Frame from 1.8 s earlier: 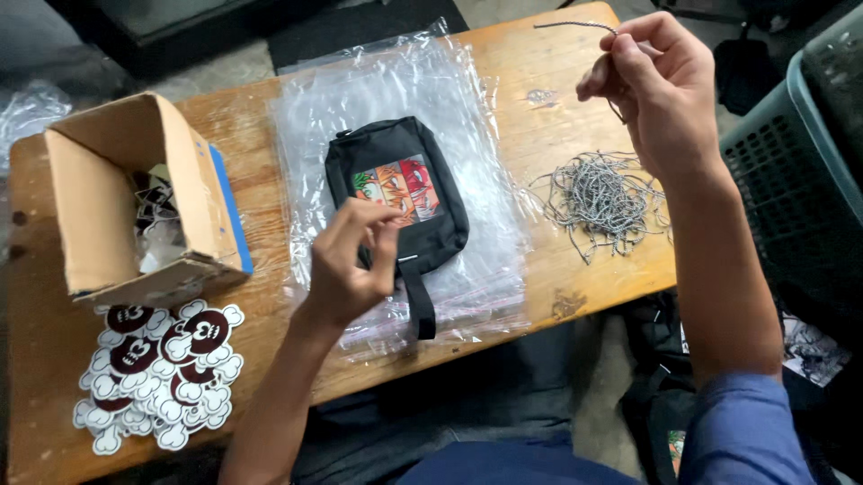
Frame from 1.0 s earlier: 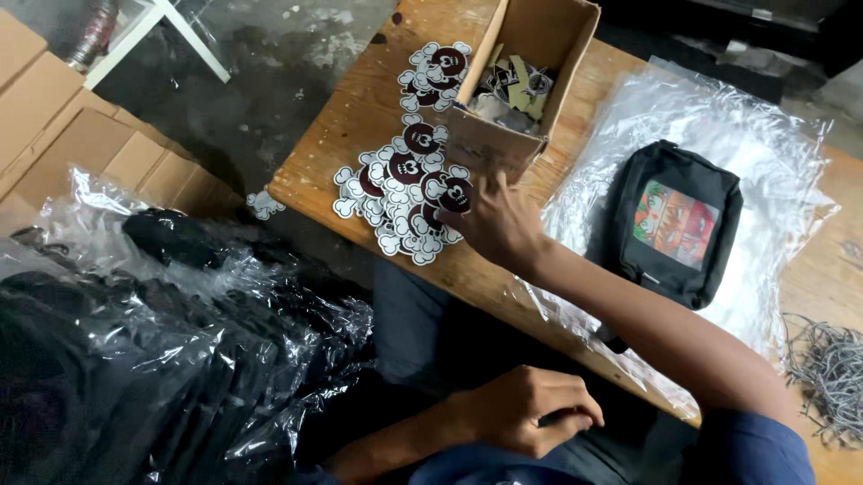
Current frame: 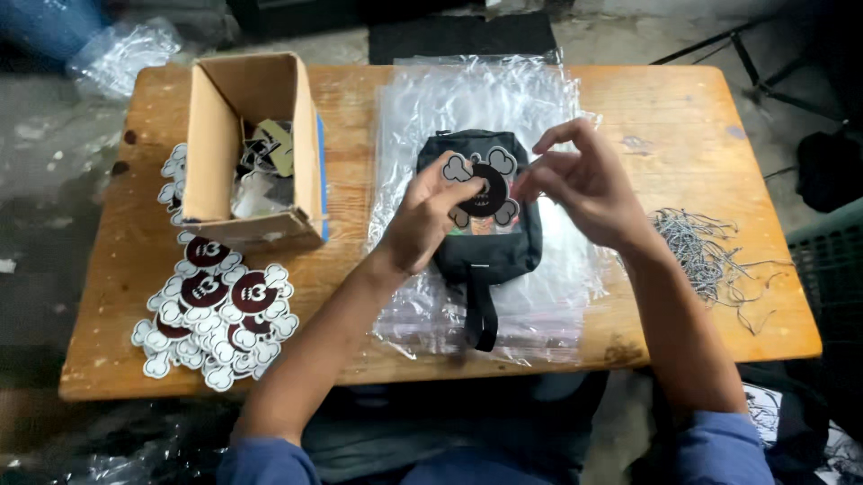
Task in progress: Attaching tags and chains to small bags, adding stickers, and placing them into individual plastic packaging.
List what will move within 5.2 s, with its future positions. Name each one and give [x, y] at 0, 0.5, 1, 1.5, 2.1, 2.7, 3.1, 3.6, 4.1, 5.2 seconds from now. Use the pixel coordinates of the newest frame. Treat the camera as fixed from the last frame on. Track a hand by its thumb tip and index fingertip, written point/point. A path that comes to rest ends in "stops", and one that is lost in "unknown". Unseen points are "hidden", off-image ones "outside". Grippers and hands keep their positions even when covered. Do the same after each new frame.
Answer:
skull-and-crossbones tag: [481, 189] [477, 213] [475, 210] [468, 211] [478, 209] [489, 212] [493, 210] [497, 217] [501, 234] [494, 279]
short black-and-white string: [519, 182] [524, 209] [541, 209] [543, 181] [496, 209] [494, 211] [500, 207] [513, 205] [532, 216] [482, 257]
left hand: [484, 179]/[480, 175] [488, 201]/[485, 195] [486, 204]/[489, 200] [473, 201]/[467, 205] [478, 208]/[474, 209] [484, 218]/[481, 217] [481, 216]/[482, 214] [481, 221]/[487, 223] [488, 246]/[493, 238] [471, 261]/[478, 274]
right hand: [528, 177]/[524, 149] [532, 206]/[519, 193] [548, 197]/[533, 189] [548, 181]/[540, 182] [502, 218]/[501, 213] [498, 219]/[499, 217] [500, 216]/[503, 193] [529, 192]/[522, 187] [553, 185]/[548, 185] [504, 260]/[484, 240]

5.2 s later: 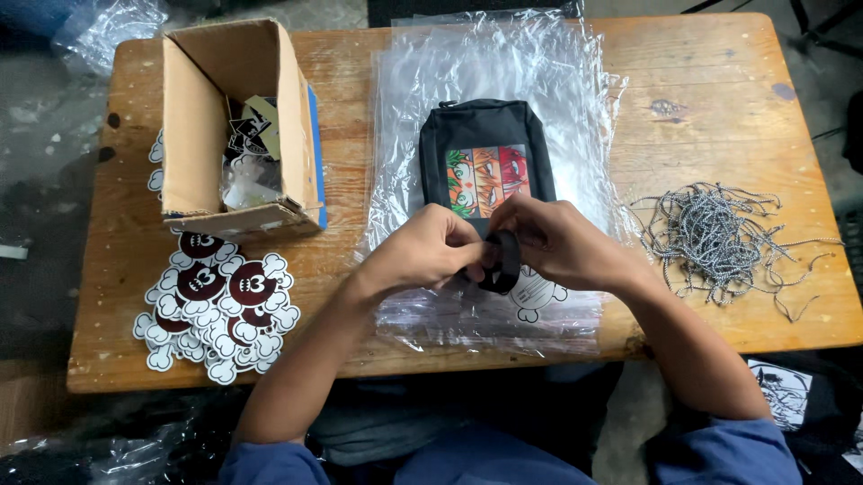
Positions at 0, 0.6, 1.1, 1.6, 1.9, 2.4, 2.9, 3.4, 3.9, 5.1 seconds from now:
short black-and-white string: [491, 247] [485, 236] [494, 230] [496, 215] [494, 215] [490, 223] stops
left hand: [478, 251]/[486, 266] [483, 221]/[469, 237] [491, 227]/[492, 218] [492, 216]/[492, 205] [493, 217]/[491, 204] [488, 225]/[486, 207] [481, 225]/[498, 219] [475, 218]/[479, 223] [494, 226]/[500, 224] [492, 224]/[490, 229]
right hand: [514, 249]/[493, 227] [527, 237]/[506, 240] [512, 230]/[500, 219] [493, 212]/[492, 200] [492, 214]/[488, 204] [499, 224]/[487, 216] [499, 217]/[497, 219] [508, 215]/[510, 212] [502, 221]/[502, 232] [501, 222]/[504, 222]

